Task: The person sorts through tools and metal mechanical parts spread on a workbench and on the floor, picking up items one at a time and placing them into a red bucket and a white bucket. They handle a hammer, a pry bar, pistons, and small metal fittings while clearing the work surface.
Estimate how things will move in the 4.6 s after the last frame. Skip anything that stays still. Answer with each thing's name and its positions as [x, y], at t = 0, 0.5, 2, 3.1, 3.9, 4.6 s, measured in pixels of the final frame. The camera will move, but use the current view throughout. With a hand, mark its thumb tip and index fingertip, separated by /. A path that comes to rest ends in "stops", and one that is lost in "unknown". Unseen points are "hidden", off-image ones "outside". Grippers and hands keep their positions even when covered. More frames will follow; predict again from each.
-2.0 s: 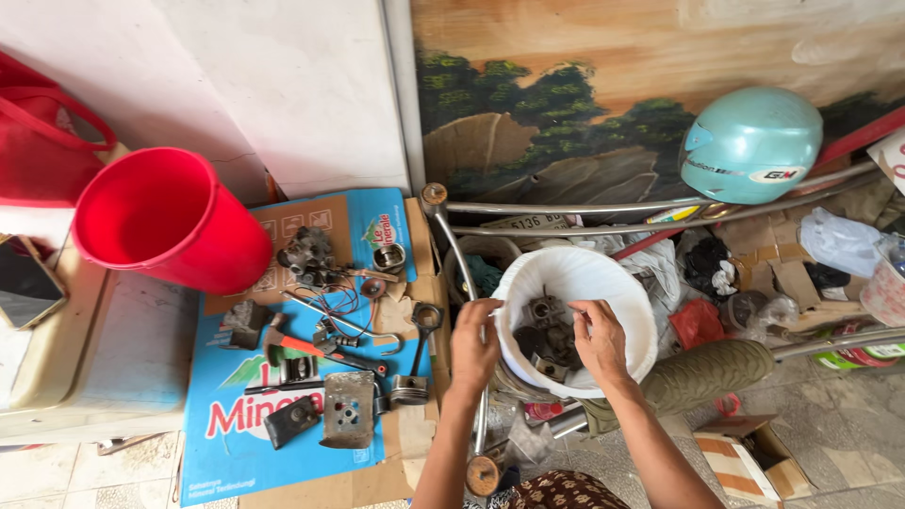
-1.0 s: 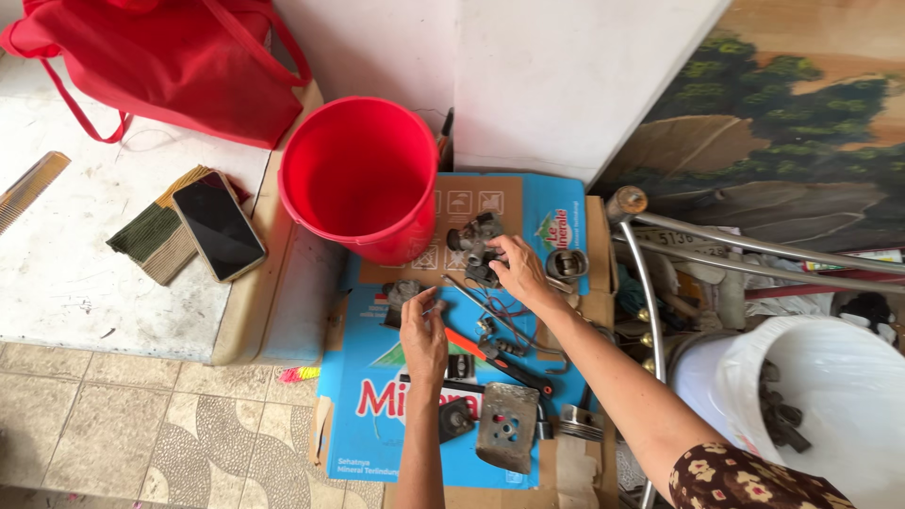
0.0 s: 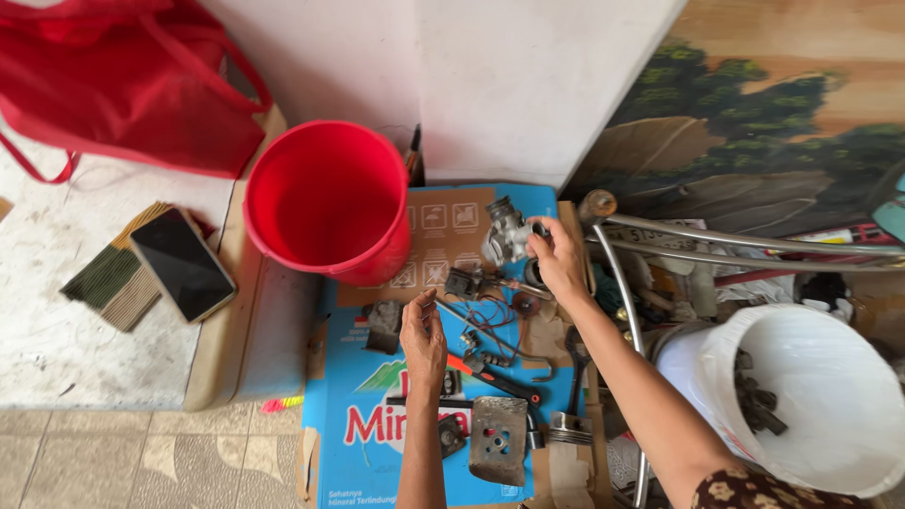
grey metal carburetor: [508, 233] [671, 285] [758, 367] [770, 363] stops
round metal piston: [536, 273] [536, 273] [536, 273] [536, 273] [539, 272] [601, 276]
left hand: [433, 308]/[433, 293] [586, 297]/[591, 280] [767, 360]/[785, 347] [573, 338]/[576, 322] [509, 311]/[513, 295] [555, 306]/[561, 288]
right hand: [532, 238]/[530, 223] [705, 294]/[705, 276] [763, 398]/[776, 372] [628, 316]/[635, 299] [548, 293]/[543, 254] [597, 295]/[624, 263]

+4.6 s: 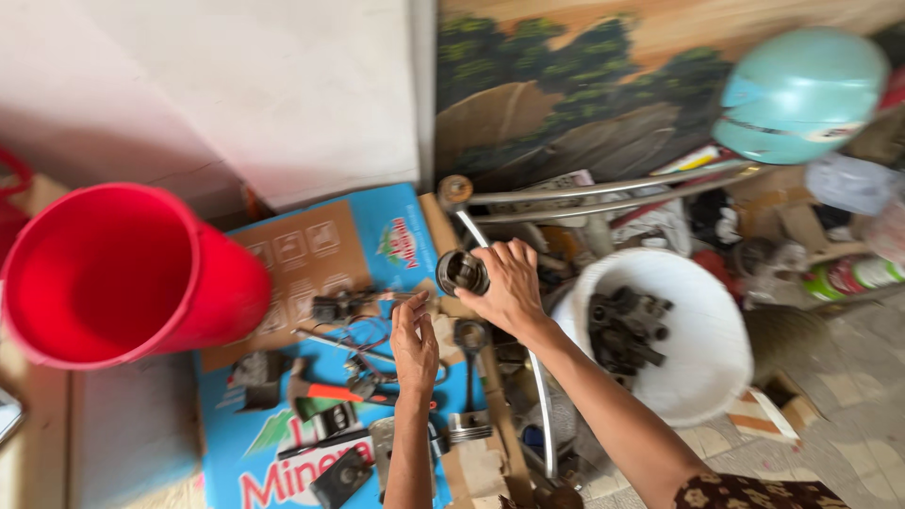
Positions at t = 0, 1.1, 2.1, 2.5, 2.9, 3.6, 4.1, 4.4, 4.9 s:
round metal piston: [460, 273] [603, 341] [609, 338] [612, 336] [612, 336] [612, 336] [612, 336] [612, 336] hidden
piston with connecting rod: [470, 386] [470, 386] [470, 386] [470, 386] [465, 375] [486, 380] [528, 334] [625, 293] [617, 297]
left hand: [422, 316]/[424, 296] [589, 322]/[597, 305] [470, 354]/[470, 337] [419, 393]/[419, 373] [393, 392]/[395, 377] [394, 374]/[396, 358] [459, 334]/[463, 319] [516, 313]/[522, 298] [547, 313]/[552, 300]
right hand: [461, 293]/[479, 253] [617, 361]/[618, 324] [580, 325]/[583, 318] [491, 354]/[490, 346] [466, 357]/[474, 361] [479, 366]/[491, 372] [527, 322]/[522, 318] [626, 282]/[620, 274] [609, 294]/[605, 289]

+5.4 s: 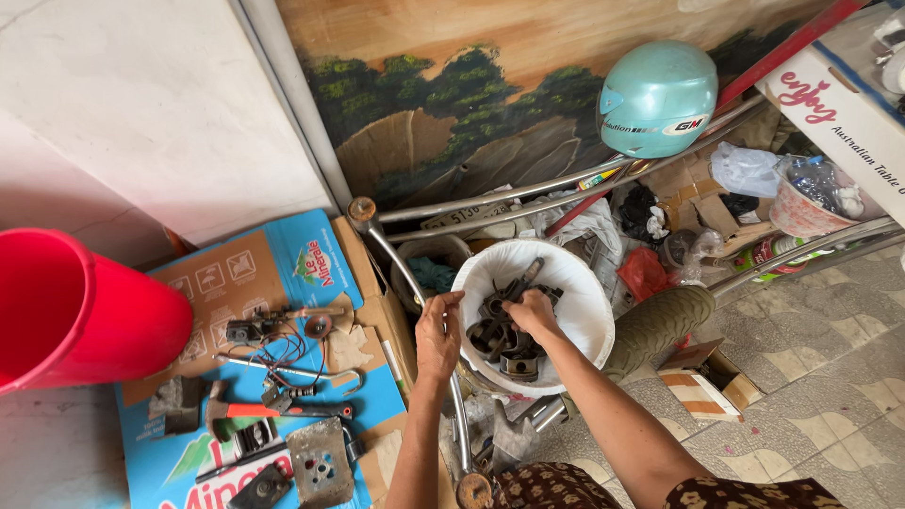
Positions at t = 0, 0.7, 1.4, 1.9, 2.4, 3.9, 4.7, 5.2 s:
left hand: [452, 302]/[458, 295] [454, 302]/[462, 287] [463, 301]/[472, 289] [476, 300]/[488, 289] [470, 305]/[482, 293] [355, 389]/[358, 370] [243, 454]/[248, 439] [246, 432]/[254, 417]
right hand: [504, 303]/[516, 312] [521, 299]/[526, 314] [542, 281]/[552, 261] [519, 273]/[543, 262] [532, 278]/[539, 255] [406, 330]/[403, 325] [342, 415]/[336, 409] [350, 408]/[351, 404]

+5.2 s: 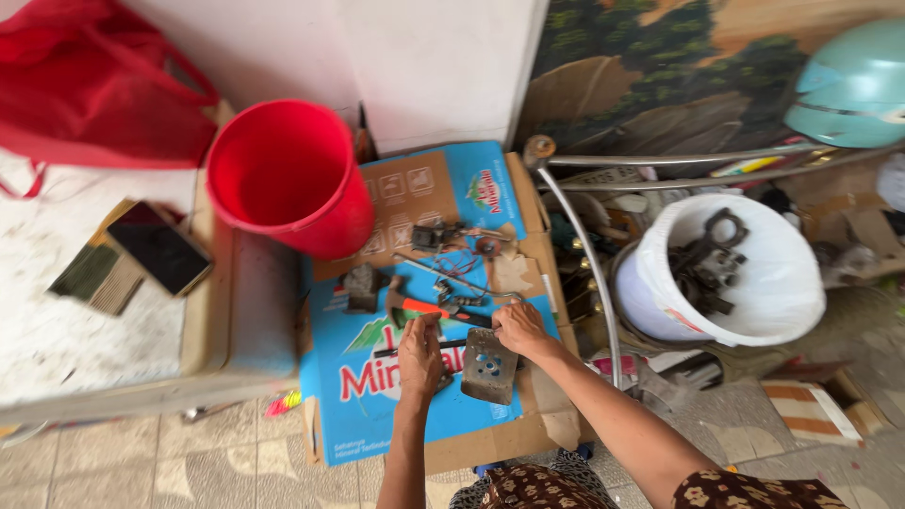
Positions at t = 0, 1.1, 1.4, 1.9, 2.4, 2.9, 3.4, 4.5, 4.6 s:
rusty metal plate with holes: [489, 366] [761, 297] [753, 307] [693, 286] stops
left hand: [430, 326]/[436, 316] [650, 257]/[658, 249] [653, 261]/[662, 252] [655, 261]/[666, 251] [646, 261]/[656, 254] [613, 264]/[621, 257] [531, 286]/[539, 276] [351, 355]/[354, 341] [344, 357]/[345, 344]
right hand: [498, 332]/[498, 329] [781, 282]/[790, 254] [760, 285]/[767, 252] [721, 285]/[709, 278] [682, 293]/[685, 275] [688, 249]/[689, 240] [595, 262]/[593, 257] [390, 319]/[391, 311] [375, 324]/[375, 310]

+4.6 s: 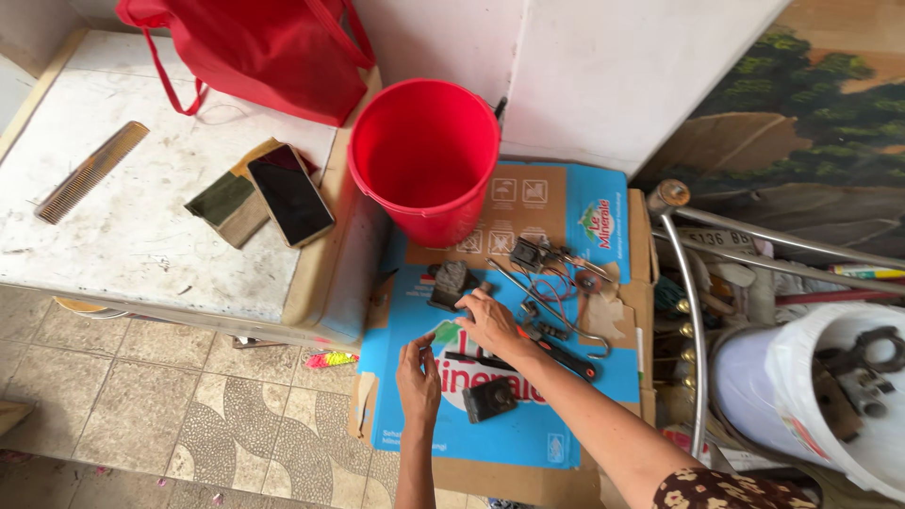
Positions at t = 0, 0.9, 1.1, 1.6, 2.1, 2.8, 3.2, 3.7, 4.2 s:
black and grey finned metal block: [450, 284] [484, 279] [551, 278] [858, 353] outside [864, 428] [880, 443] stops
left hand: [427, 348]/[430, 335] [438, 330]/[442, 317] [480, 311]/[486, 300] [666, 313]/[678, 305] [767, 357]/[779, 350] [775, 365]/[791, 357] [737, 359]/[748, 351] [681, 349]/[691, 344] [570, 340]/[579, 331]
right hand: [458, 323]/[461, 308] [496, 285]/[497, 278] [557, 290]/[559, 284] [835, 353]/[840, 346] [872, 424]/[870, 426] [812, 426]/[798, 410] [840, 406]/[843, 397] [822, 380]/[829, 378] [697, 340]/[699, 334]

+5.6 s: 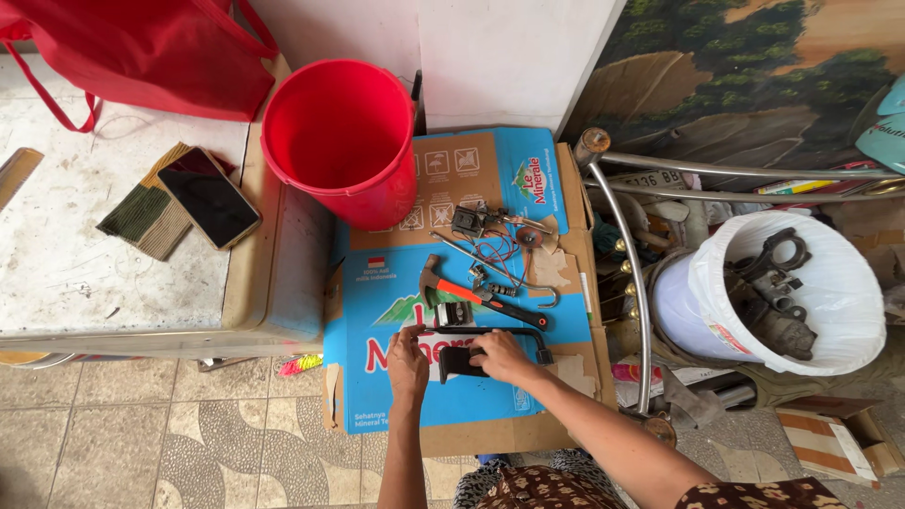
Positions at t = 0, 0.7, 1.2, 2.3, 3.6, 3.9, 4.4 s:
black metal bracket: [461, 362] [568, 295] [753, 269] [684, 272] [739, 289] stops
left hand: [409, 343]/[420, 330] [518, 277]/[531, 267] [664, 249]/[677, 243] [671, 253]/[683, 247] [578, 303]/[585, 292] [547, 320]/[555, 307] [481, 326]/[488, 314]
right hand: [470, 362]/[472, 349] [592, 306]/[581, 297] [760, 276]/[770, 270] [711, 279]/[690, 270] [633, 286]/[629, 278] [595, 295]/[590, 294] [528, 323]/[527, 313]

